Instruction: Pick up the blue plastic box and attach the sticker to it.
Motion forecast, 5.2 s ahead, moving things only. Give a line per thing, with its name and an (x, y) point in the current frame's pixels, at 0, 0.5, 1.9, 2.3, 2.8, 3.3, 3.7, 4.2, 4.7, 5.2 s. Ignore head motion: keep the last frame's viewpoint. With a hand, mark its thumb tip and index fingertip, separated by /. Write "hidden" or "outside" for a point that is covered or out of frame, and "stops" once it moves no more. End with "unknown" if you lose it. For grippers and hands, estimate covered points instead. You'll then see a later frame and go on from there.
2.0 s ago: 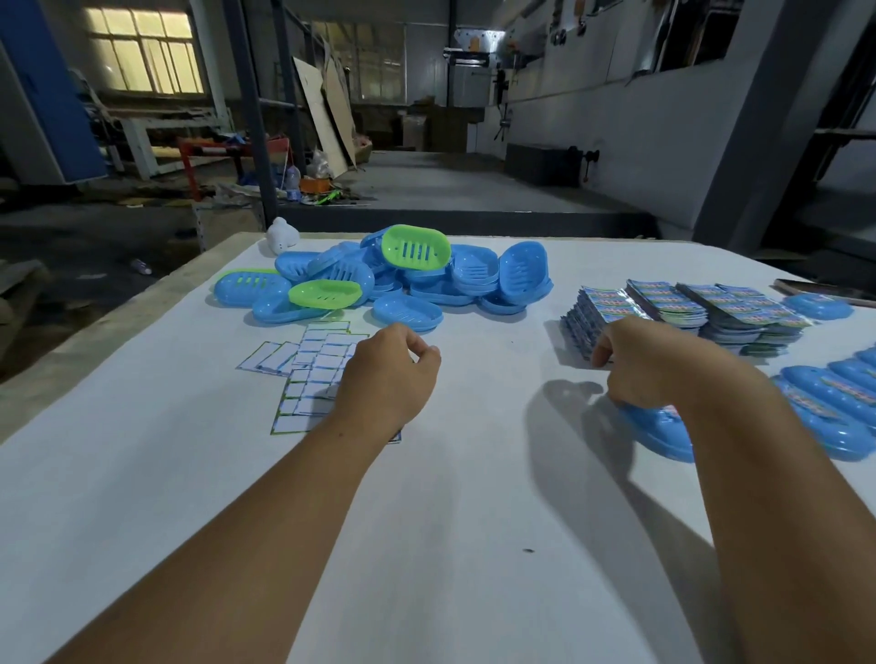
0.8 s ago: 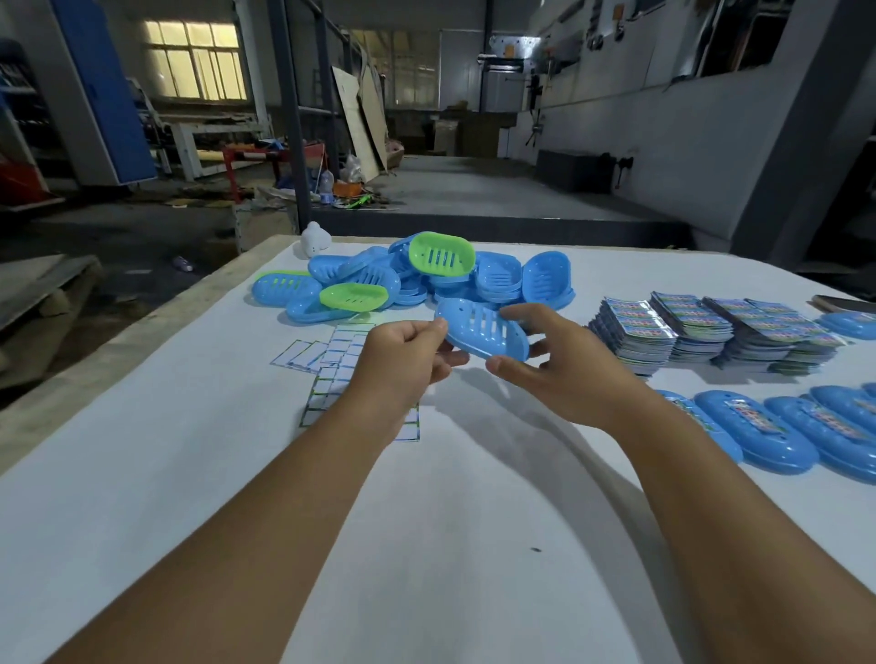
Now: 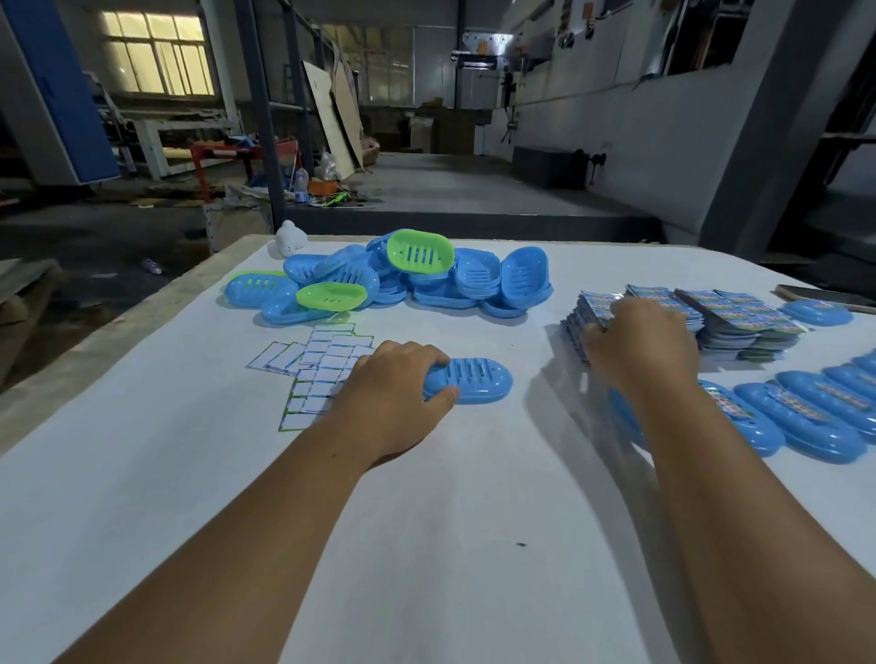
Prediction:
sticker sheet strip: (613, 304) (545, 286) (466, 374) (471, 381) (475, 377) (468, 372) (452, 378) (447, 379) (428, 366) (360, 374)
small colorful sticker: hidden hidden hidden hidden hidden hidden hidden hidden (439, 322) (466, 335)
left hand: (457, 380)/(446, 351) (449, 335)/(449, 353) (436, 331)/(440, 353) (443, 339)/(448, 352) (461, 359)/(459, 344) (443, 348)/(452, 335) (433, 342)/(444, 331) (440, 335)/(444, 348) (405, 323)/(416, 337) (337, 344)/(331, 341)
right hand: (606, 331)/(616, 334) (574, 289)/(570, 295) (461, 333)/(470, 342) (464, 342)/(471, 376) (468, 339)/(465, 357) (475, 334)/(474, 364) (476, 333)/(473, 360) (465, 332)/(462, 358) (478, 333)/(491, 362) (485, 338)/(509, 362)

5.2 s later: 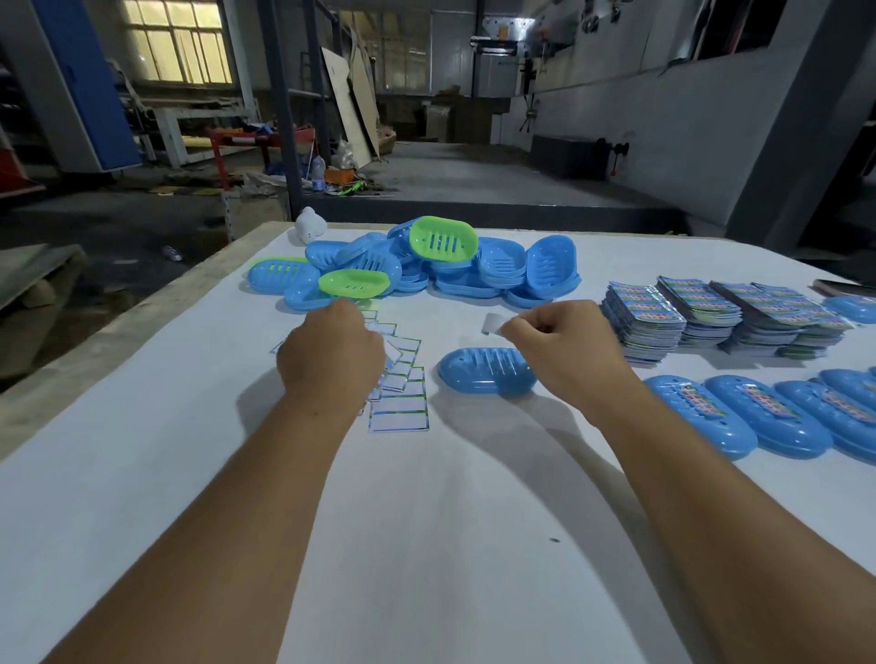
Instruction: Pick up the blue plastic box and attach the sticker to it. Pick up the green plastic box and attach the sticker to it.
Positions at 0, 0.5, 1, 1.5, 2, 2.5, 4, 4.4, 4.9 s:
blue plastic soap box: (486, 371) (486, 371) (486, 371) (486, 371) (486, 371) (492, 374) hidden hidden (701, 412)
green plastic soap box: (355, 283) (355, 283) (355, 283) (355, 283) (355, 283) (355, 283) (360, 277) (360, 265) (482, 310)
sticker sheet strip: (386, 361) (356, 370) stops
small colorful sticker: (495, 324) (497, 325) (490, 316) (496, 327) (489, 357) (483, 358) hidden hidden (692, 401)
left hand: (362, 331)/(356, 328) (482, 331)/(488, 344) (475, 322)/(475, 335) (478, 315)/(471, 340) (470, 347)/(452, 368) (464, 329)/(448, 337) (376, 301)/(366, 281) (365, 268)/(355, 277) (440, 303)/(453, 311)
right hand: (515, 328)/(539, 353) (497, 329)/(511, 354) (490, 324)/(492, 342) (511, 319)/(527, 346) (499, 349)/(520, 370) (483, 355)/(481, 326) (534, 364)/(531, 354) (528, 355)/(527, 344) (475, 344)/(495, 288)

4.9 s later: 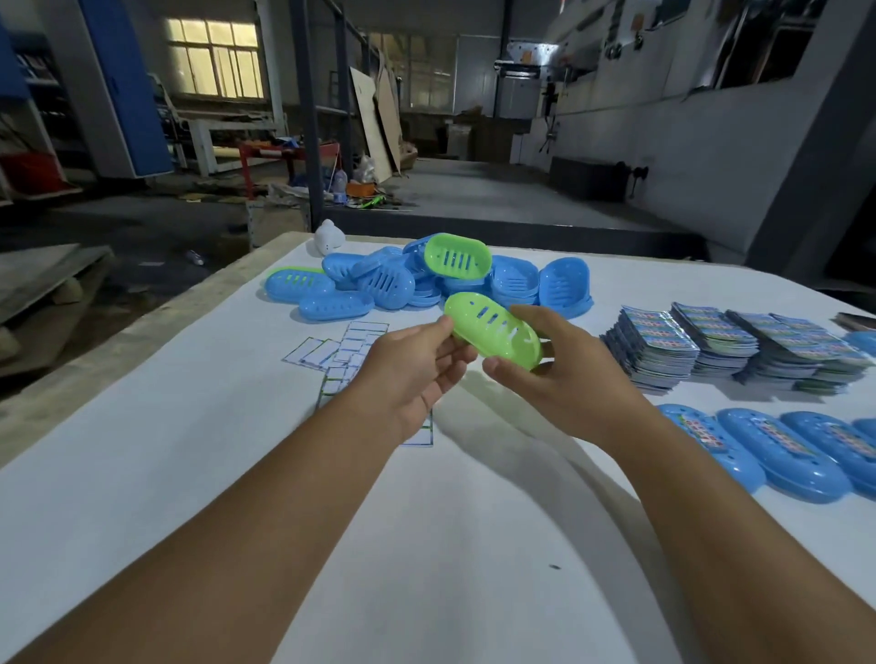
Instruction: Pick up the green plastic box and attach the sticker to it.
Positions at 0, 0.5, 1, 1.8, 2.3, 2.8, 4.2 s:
green plastic soap box: (491, 330) (497, 386) (491, 393) stops
sticker sheet strip: (350, 378) (388, 378) (443, 343) (496, 359) (493, 370) (474, 358) (436, 366)
left hand: (451, 320)/(464, 329) (382, 376)/(365, 361) (443, 336)/(438, 337) (461, 343)/(468, 360) (474, 359)/(479, 371) (447, 334)/(451, 349) (453, 330)/(432, 362)
right hand: (484, 363)/(506, 307) (505, 406)/(503, 356) (487, 348)/(493, 317) (501, 335)/(510, 314) (477, 360)/(485, 379) (480, 341)/(497, 379) (494, 360)/(497, 379)

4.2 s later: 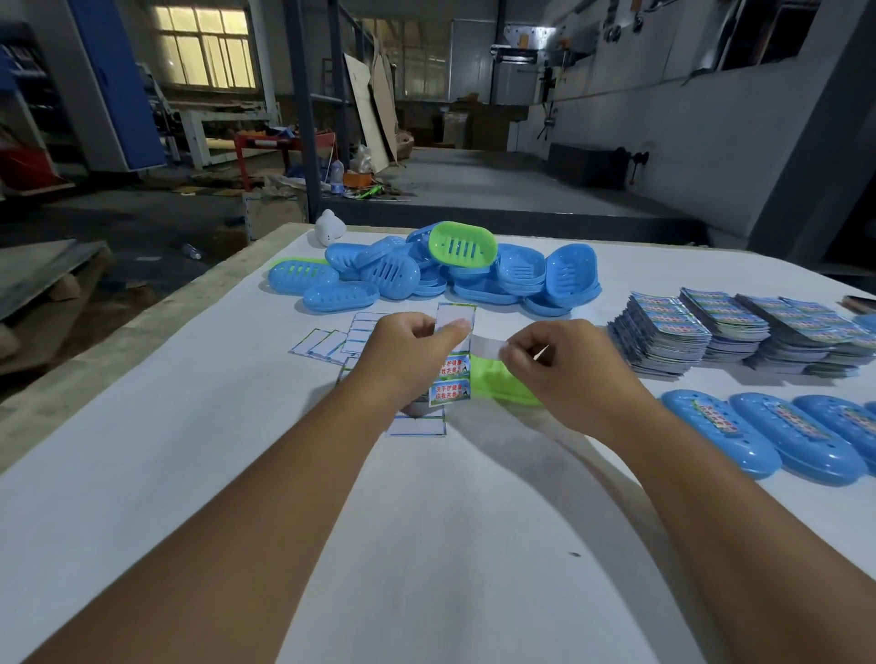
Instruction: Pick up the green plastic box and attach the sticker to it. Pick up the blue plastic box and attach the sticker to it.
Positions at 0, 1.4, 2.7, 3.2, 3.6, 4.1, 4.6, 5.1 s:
sticker sheet strip: (452, 355) (400, 378) (373, 376) stops
small colorful sticker: (489, 348) (489, 336) (504, 322) (505, 328) (514, 331) (509, 357) (508, 365) (512, 367)
left hand: (464, 318)/(443, 351) (410, 357)/(376, 311) (489, 321)/(497, 334) (484, 319)/(483, 333) (498, 326)/(493, 340) (501, 337)/(490, 359) (495, 353)/(481, 367) (468, 313)/(463, 330)
right hand: (506, 348)/(510, 367) (501, 341)/(505, 357) (486, 329)/(488, 336) (526, 327)/(538, 354) (530, 324)/(534, 348) (509, 351)/(546, 377) (517, 360)/(538, 383) (489, 379)/(483, 339)

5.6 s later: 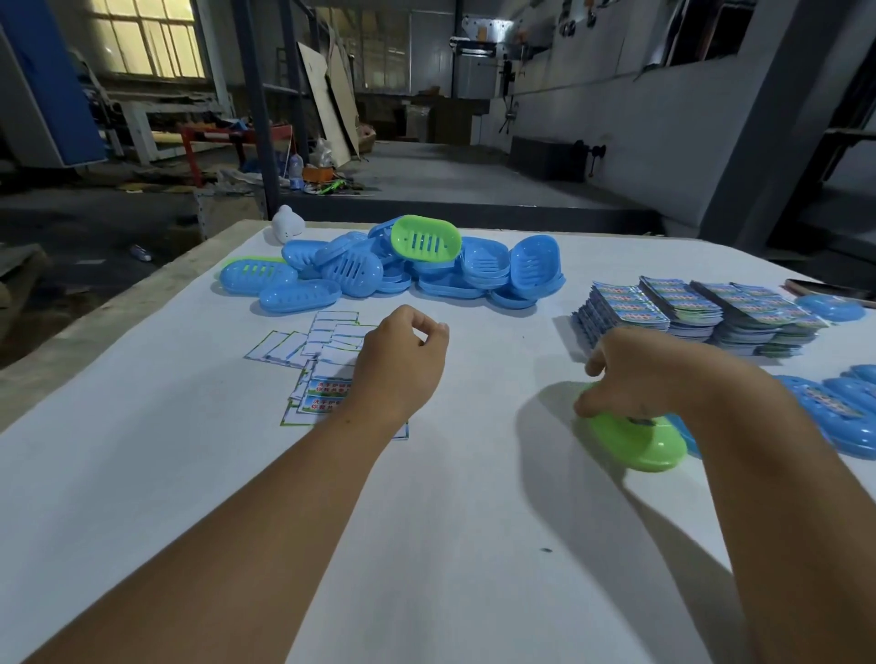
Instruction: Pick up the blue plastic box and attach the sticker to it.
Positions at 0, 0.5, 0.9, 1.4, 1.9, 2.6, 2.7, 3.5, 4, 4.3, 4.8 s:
green plastic soap box: (637, 435) (697, 422) stops
blue plastic soap box: (300, 296) (300, 296) (295, 296) (395, 300) (479, 365) (480, 373) (479, 374) (481, 382) stops
sticker sheet strip: (330, 382) (330, 382) (330, 382) (330, 382) (332, 380) (335, 379) (338, 378) (463, 324) (469, 322) (468, 323) (451, 330)
small colorful sticker: (638, 420) (653, 416) (665, 412) (681, 407) stops
left hand: (440, 318)/(434, 332) (367, 295)/(368, 300) (273, 311)/(276, 302) (344, 265)/(356, 280) (360, 350)/(337, 354) (343, 364)/(317, 320) (330, 347)/(315, 327) (432, 318)/(437, 341) (434, 336)/(441, 354) (439, 336)/(445, 352) (450, 349)/(452, 359)
right hand: (589, 406)/(599, 394) (567, 382)/(538, 358) (536, 381)/(518, 356) (459, 363)/(464, 270) (470, 379)/(480, 332) (472, 391)/(485, 347) (474, 391)/(485, 347) (470, 333)/(474, 323) (474, 330)/(477, 318) (470, 331)/(488, 314) (462, 341)/(462, 365)

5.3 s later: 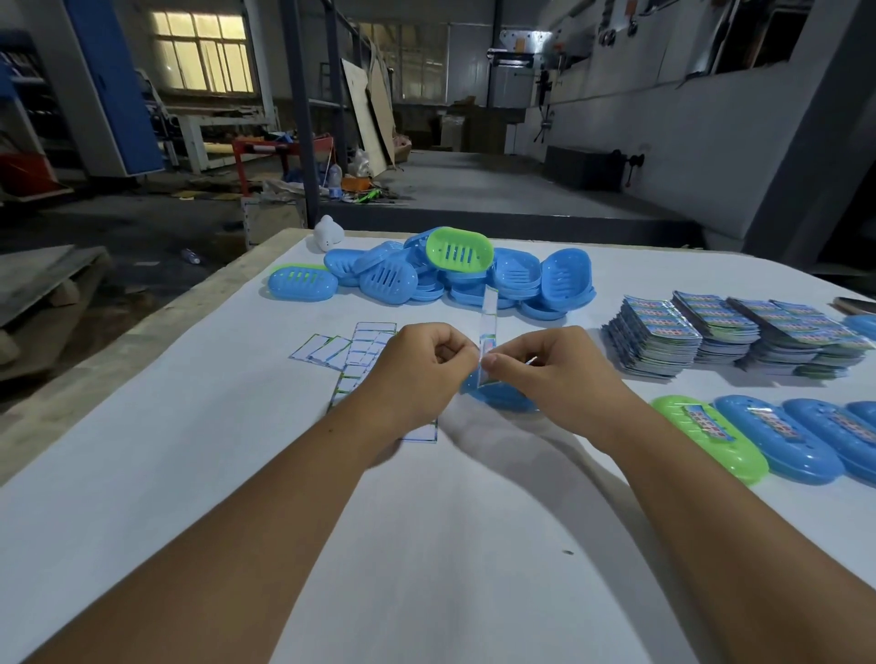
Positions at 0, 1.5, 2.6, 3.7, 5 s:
blue plastic soap box: (504, 390) (504, 390) (504, 390) (518, 386) (685, 456)
sticker sheet strip: (487, 338) (397, 379) (379, 375) stops
small colorful sticker: hidden (501, 352) (503, 348) (509, 370) hidden
left hand: (475, 350)/(476, 361) (387, 338)/(373, 342) (482, 338)/(478, 356) (490, 341)/(477, 356) (369, 288)/(366, 292)
right hand: (484, 353)/(483, 371) (523, 357)/(527, 376) (520, 343)/(544, 371) (511, 365)/(519, 341) (569, 391)/(555, 366)

